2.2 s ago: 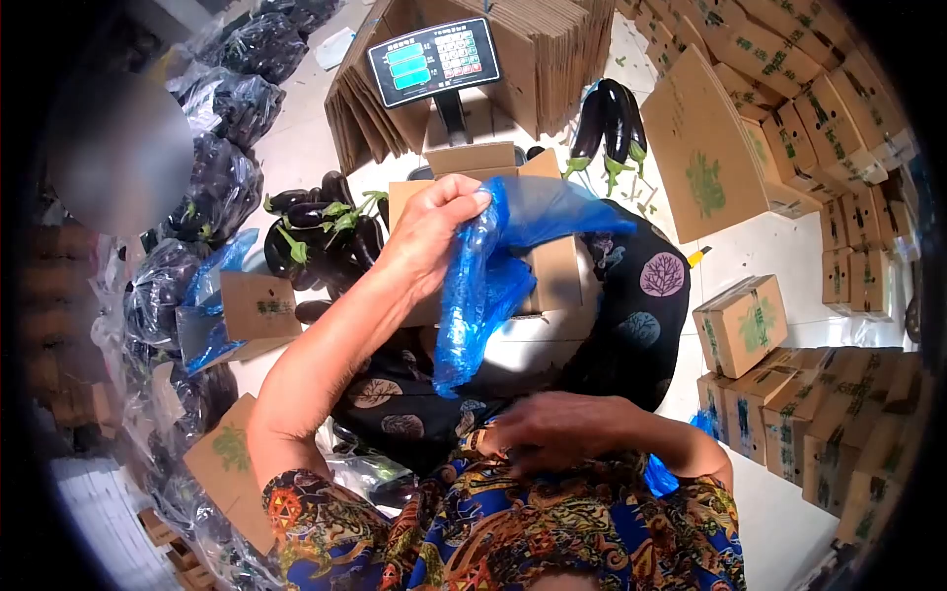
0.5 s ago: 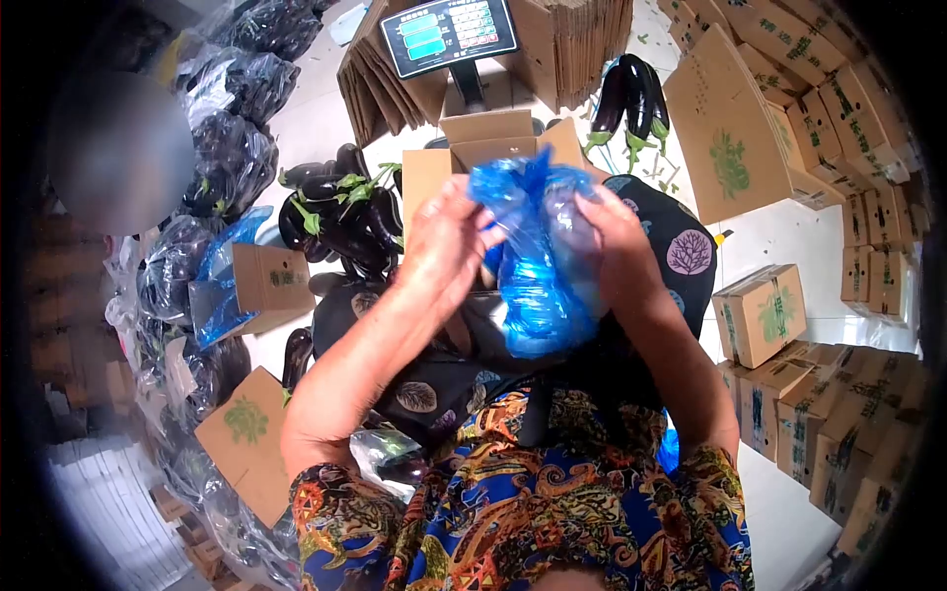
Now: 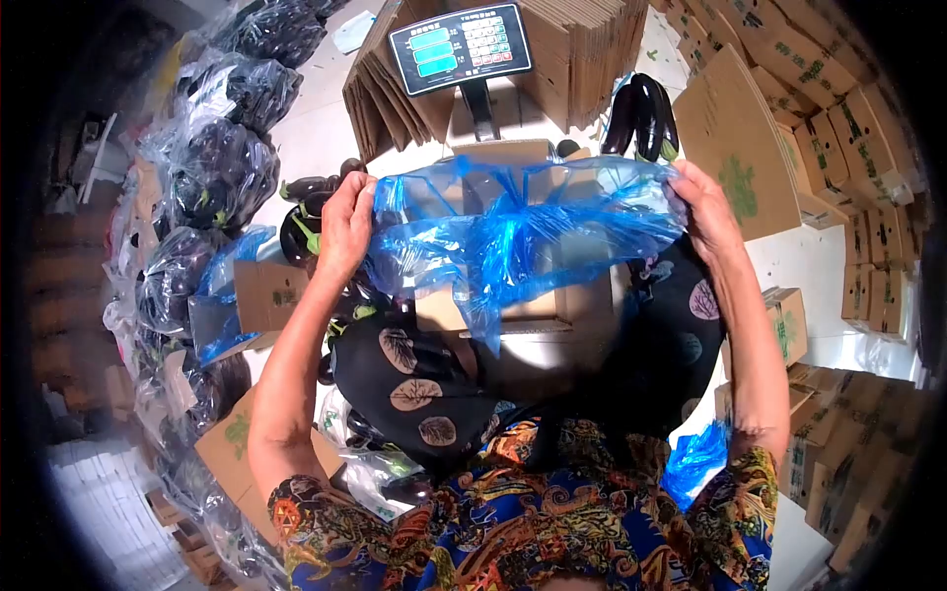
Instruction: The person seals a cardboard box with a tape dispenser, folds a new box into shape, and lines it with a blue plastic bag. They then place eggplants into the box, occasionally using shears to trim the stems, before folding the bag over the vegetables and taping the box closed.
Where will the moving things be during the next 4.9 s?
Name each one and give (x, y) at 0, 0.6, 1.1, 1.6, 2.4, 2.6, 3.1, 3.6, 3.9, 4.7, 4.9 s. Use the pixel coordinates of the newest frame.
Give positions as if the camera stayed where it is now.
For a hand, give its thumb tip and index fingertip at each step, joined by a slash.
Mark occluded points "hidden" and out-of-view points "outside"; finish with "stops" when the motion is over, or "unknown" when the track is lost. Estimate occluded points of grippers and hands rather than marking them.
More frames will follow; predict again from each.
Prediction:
blue plastic liner bag: (511, 236) (513, 193) (520, 206) (517, 196) (517, 255) (515, 250) (465, 249) (511, 235) (502, 251) (491, 242) (491, 242)
dark purple eggplant: hidden hidden hidden hidden hidden hidden (365, 429) (363, 422) (332, 434) (470, 224) (515, 246)
left hand: (372, 184)/(371, 191) (367, 155)/(367, 163) (374, 228)/(352, 212) (449, 251)/(458, 237) (471, 424)/(491, 403) (341, 370)/(355, 346) (388, 446)/(381, 443) (367, 422)/(377, 418) (314, 448)/(343, 417) (413, 329)/(411, 257) (324, 352)/(333, 335)
right hand: (670, 177)/(663, 178) (667, 151)/(669, 161) (707, 210)/(705, 212) (579, 230)/(576, 225) (590, 355)/(585, 343) (597, 375)/(590, 366) (516, 338)/(471, 305) (555, 342)/(526, 326) (540, 377)/(508, 339) (458, 199)/(472, 196) (502, 225)/(516, 234)

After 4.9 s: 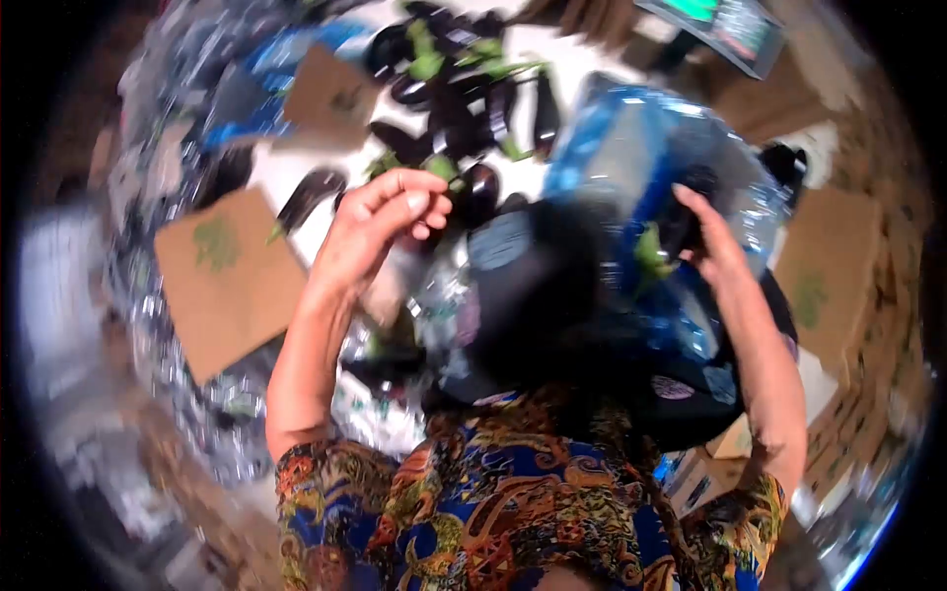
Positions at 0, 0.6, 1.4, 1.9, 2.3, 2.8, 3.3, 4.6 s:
blue plastic liner bag: (658, 207) (658, 207) (658, 207) (659, 200) (687, 223) (692, 226) (715, 228) (705, 224)
dark purple eggplant: (681, 219) hidden hidden hidden (659, 188) stops
large glossy eggplant: hidden (351, 323) (344, 326) (323, 259) (463, 132) (694, 224) (657, 240) (662, 245)
left hand: (423, 197)/(440, 181) (339, 344)/(331, 347) (342, 334)/(340, 320) (269, 280)/(345, 242) (387, 117)/(491, 102) (719, 224)/(695, 208) (670, 264)/(668, 224) (685, 246)/(656, 204)
right hand: (681, 191)/(675, 204) (668, 205)/(671, 205) (663, 220)/(668, 215) (658, 218)/(671, 201) (756, 211)/(769, 192) (748, 223)/(772, 199) (754, 219)/(780, 195) (756, 223)/(777, 197)

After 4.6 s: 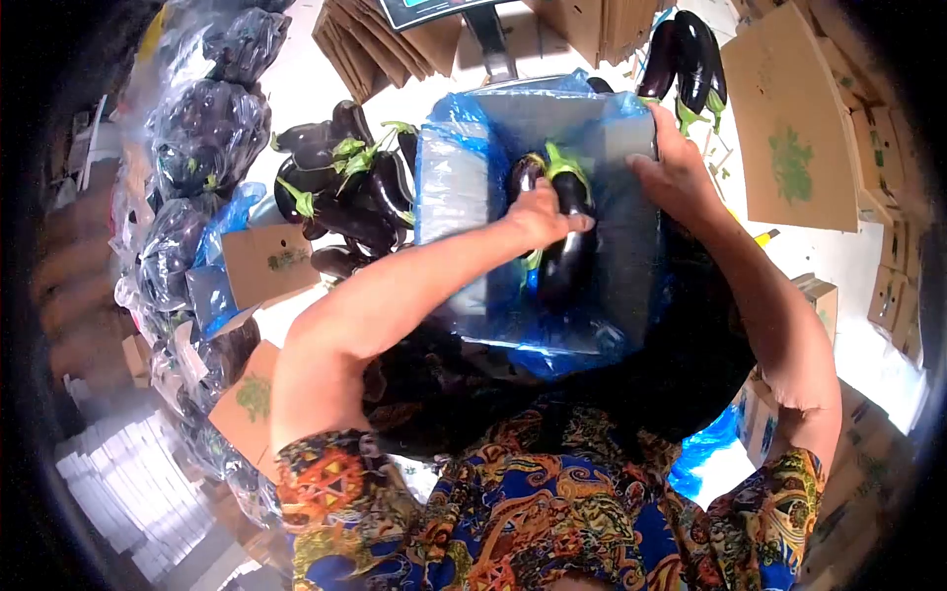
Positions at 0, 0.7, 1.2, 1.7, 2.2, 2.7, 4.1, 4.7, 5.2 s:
blue plastic liner bag: (540, 222) (535, 227) (536, 246) stops
scarred reddish-purple eggplant: hidden hidden (328, 406) (374, 380) (377, 417) (337, 407) (600, 190) (687, 206) (780, 251)
metal shears: hidden hidden hidden hidden hidden hidden (716, 283) (765, 313) (786, 293)
left hand: (587, 224)/(543, 196) (560, 226)/(553, 182) (301, 349)/(311, 340) (364, 383)/(376, 386) (371, 419)/(379, 409) (322, 409)/(339, 386) (569, 174)/(529, 157) (654, 260)/(618, 127) (711, 291)/(743, 161)
right hand: (632, 156)/(641, 106) (618, 149)/(620, 98) (611, 104)/(611, 68) (525, 186)/(522, 173) (526, 243)/(526, 228) (524, 268)/(520, 249) (684, 282)/(712, 300) (752, 325)/(750, 292) (765, 336)/(795, 260)

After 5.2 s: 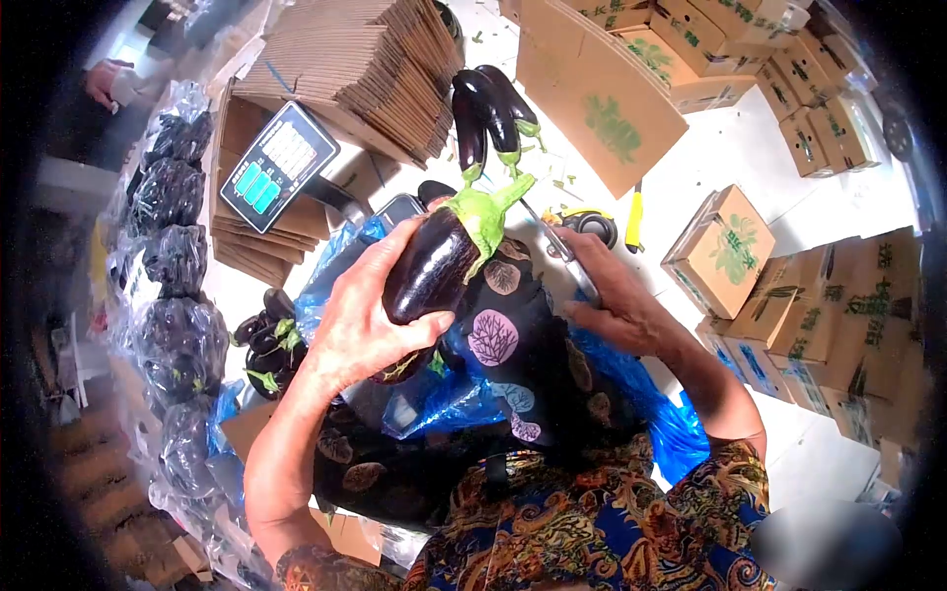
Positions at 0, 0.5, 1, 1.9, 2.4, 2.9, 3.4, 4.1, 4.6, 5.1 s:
scarred reddish-purple eggplant: (436, 269) (466, 255) (326, 359) (408, 345) (385, 358) (385, 358) (423, 333) (329, 350) (312, 348) (295, 355)
metal shears: (570, 263) (563, 249) (640, 285) hidden hidden hidden hidden hidden hidden hidden
left hand: (442, 323)/(416, 221) (457, 306)/(447, 202) (323, 329)/(313, 308) (406, 326)/(376, 295) (292, 422)/(294, 408) (301, 375)/(307, 355) (314, 388)/(321, 372) (283, 403)/(302, 365) (268, 392)/(315, 360) (270, 364)/(305, 329)
right hand: (577, 310)/(557, 231) (551, 285)/(556, 237) (625, 289)/(640, 276) (626, 314)/(638, 308) (624, 304)/(631, 299) (377, 279)/(381, 259) (387, 315)/(421, 290) (305, 257)/(303, 269) (288, 266)/(275, 291) (276, 262)/(285, 270)

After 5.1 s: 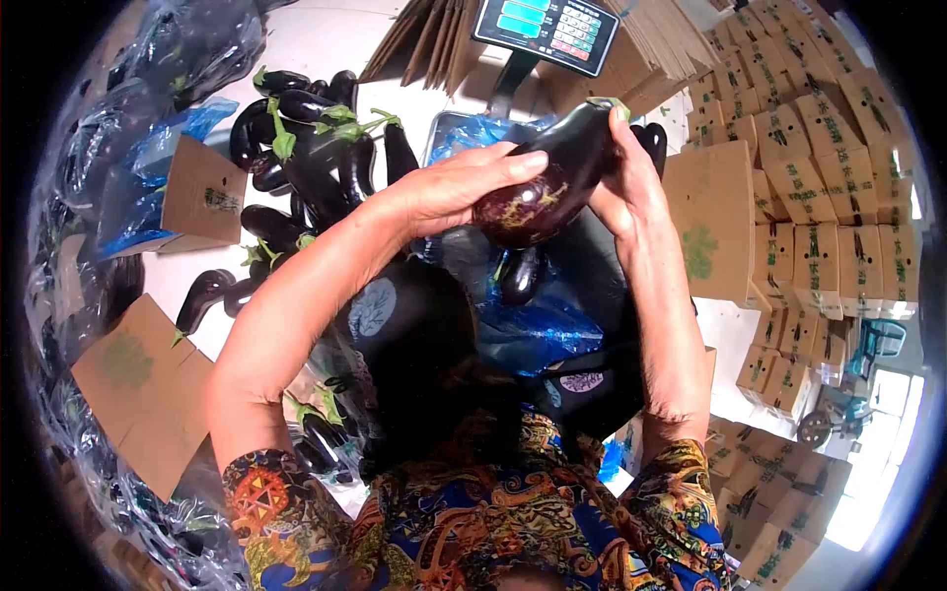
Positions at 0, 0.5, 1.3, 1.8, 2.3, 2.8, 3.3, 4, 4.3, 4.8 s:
scarred reddish-purple eggplant: (547, 177) (474, 161) (506, 173) (542, 213) (283, 189) (261, 208) stops
long purple eggplant: hidden hidden hidden hidden hidden (294, 436) (307, 434) (228, 376) (229, 377) (202, 298)
left hand: (543, 157)/(549, 166) (422, 126)/(481, 146) (457, 138)/(505, 157) (412, 194)/(415, 174) (269, 195)/(288, 198) (227, 298)/(234, 287) (326, 427)/(303, 431) (195, 366)/(209, 339) (198, 357)/(206, 348) (175, 320)/(189, 309)
right hand: (617, 111)/(588, 114) (526, 90)/(507, 97) (566, 103)/(538, 98) (555, 159)/(567, 144) (425, 179)/(425, 177) (430, 214)/(424, 203) (417, 227)/(418, 220) (460, 213)/(454, 210) (490, 212)/(482, 210) (477, 209)/(469, 209)

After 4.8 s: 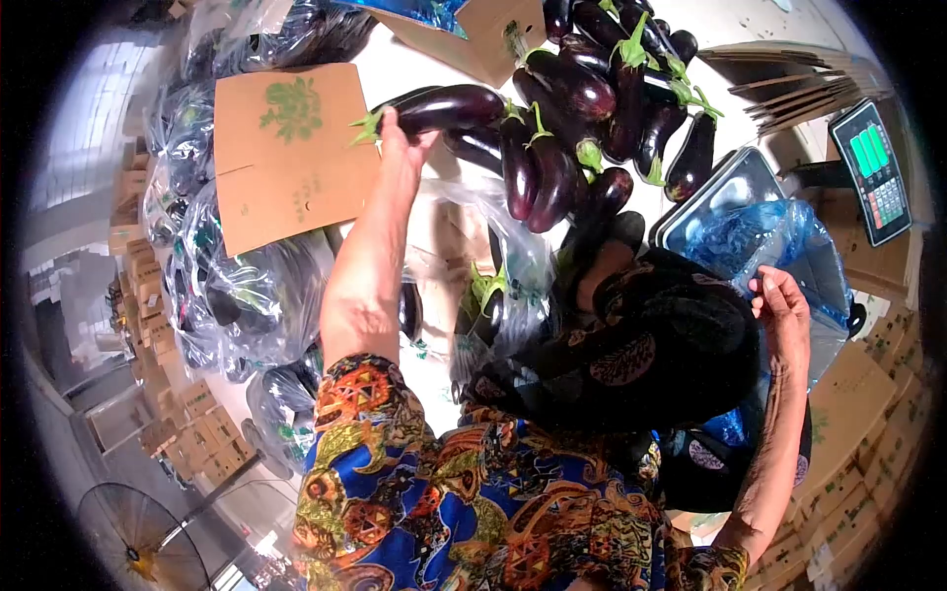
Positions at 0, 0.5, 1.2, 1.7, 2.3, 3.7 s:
long purple eggplant: (441, 109) (461, 92) (461, 92) hidden hidden hidden
long-stemmed eggplant: (408, 306) (405, 301) (427, 298) (795, 289) (844, 452) (825, 514)
metal shears: hidden hidden hidden hidden (697, 440) (750, 499)
left hand: (389, 107)/(409, 108) (414, 305)/(388, 296) (390, 304)/(457, 259) (770, 191)/(736, 209) (864, 411)/(830, 358) (824, 503)/(829, 437)
right hand: (769, 278)/(761, 270) (767, 294)/(760, 290) (775, 305)/(769, 295) (843, 392)/(845, 380) (710, 432)/(706, 439) (736, 509)/(759, 485)

